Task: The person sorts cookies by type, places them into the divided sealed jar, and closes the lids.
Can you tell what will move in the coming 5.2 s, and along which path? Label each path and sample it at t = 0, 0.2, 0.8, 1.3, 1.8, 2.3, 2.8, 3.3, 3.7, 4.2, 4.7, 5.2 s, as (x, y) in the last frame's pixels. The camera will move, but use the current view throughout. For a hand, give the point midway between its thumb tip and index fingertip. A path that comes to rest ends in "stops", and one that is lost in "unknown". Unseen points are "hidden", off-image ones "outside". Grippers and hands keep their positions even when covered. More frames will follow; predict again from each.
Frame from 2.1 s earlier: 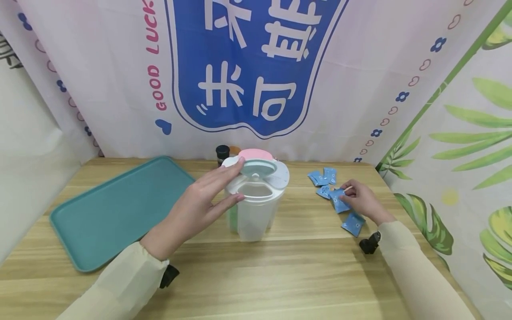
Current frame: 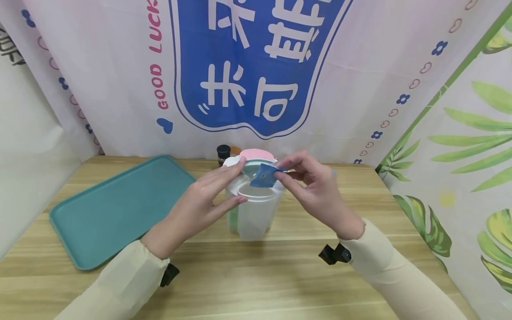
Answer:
blue cookie packet: (265, 176) (260, 183) (255, 193) (255, 208) (251, 232) stops
blue cookie packet: (356, 223) (356, 223) (356, 223) (356, 223) (356, 223) (356, 223) (356, 223) (356, 223) (352, 225) (353, 225) (352, 219) (346, 205)
right hand: (272, 173) (265, 179) (257, 194) (253, 199) (253, 200) (259, 196) (309, 187) (338, 205) (349, 218) (347, 220) (346, 214) (341, 198)

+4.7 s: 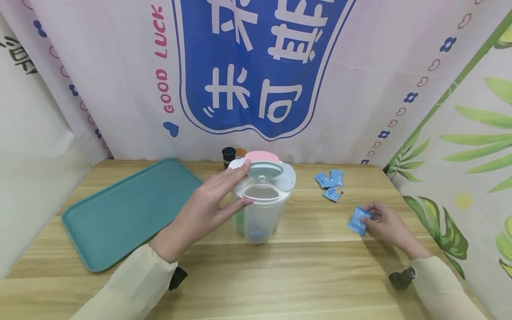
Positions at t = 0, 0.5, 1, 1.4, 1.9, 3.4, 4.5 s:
blue cookie packet: (359, 221) (352, 207) (338, 182) (314, 175) (275, 178) (257, 200) (260, 222)
right hand: (353, 216) (348, 200) (334, 178) (316, 168) (284, 172) (255, 201) (257, 202)

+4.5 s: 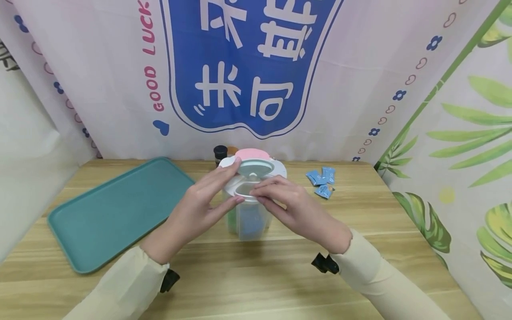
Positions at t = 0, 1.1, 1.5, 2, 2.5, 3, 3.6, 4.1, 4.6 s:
blue cookie packet: (323, 191) (323, 191) (323, 191) (323, 191) (328, 191) (333, 191) (330, 183) (318, 173) (304, 171)
right hand: (248, 199) (323, 181) (322, 185) (320, 187) (323, 188) (331, 186) (326, 176) (315, 167) (307, 166)

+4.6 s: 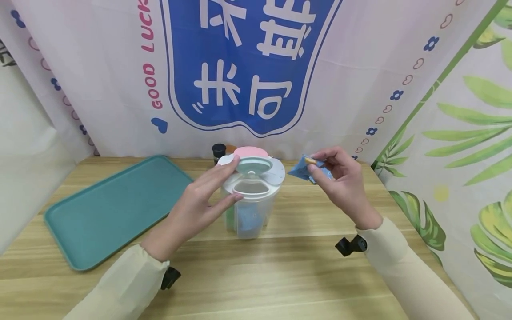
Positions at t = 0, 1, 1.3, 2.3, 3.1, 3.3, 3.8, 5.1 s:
blue cookie packet: (302, 169) (262, 177) (257, 182) (250, 208) hidden hidden hidden hidden
right hand: (305, 164) (264, 176) (257, 181) (251, 196) (275, 174) (301, 154) (315, 168) (303, 181)

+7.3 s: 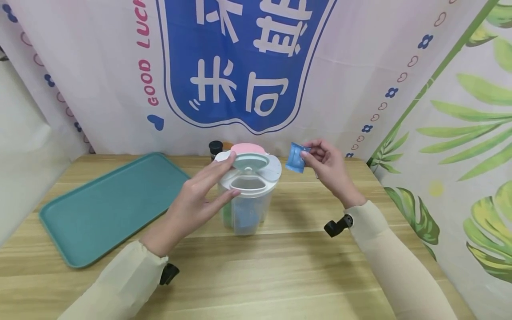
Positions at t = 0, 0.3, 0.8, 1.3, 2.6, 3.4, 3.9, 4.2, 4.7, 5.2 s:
blue cookie packet: (297, 158) (291, 147) (262, 165) (248, 184) (248, 205) hidden hidden hidden hidden hidden
blue cookie packet: (319, 169) (319, 169) (319, 169) (319, 169) (319, 169) (319, 169) (319, 169) (319, 171) (318, 172) (321, 180)
right hand: (295, 151) (293, 142) (267, 161) (250, 183) (246, 193) (287, 163) (310, 171) (314, 175) (311, 178) (316, 182)

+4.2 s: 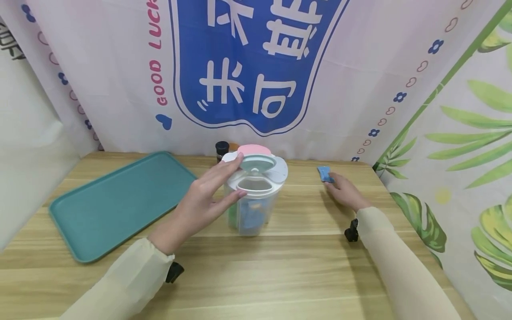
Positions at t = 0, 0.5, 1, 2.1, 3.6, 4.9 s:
blue cookie packet: (325, 174) (324, 174) (327, 183) (330, 184) (298, 143) (251, 183)
right hand: (320, 177) (317, 181) (321, 185) (323, 181) (301, 136) (256, 190)

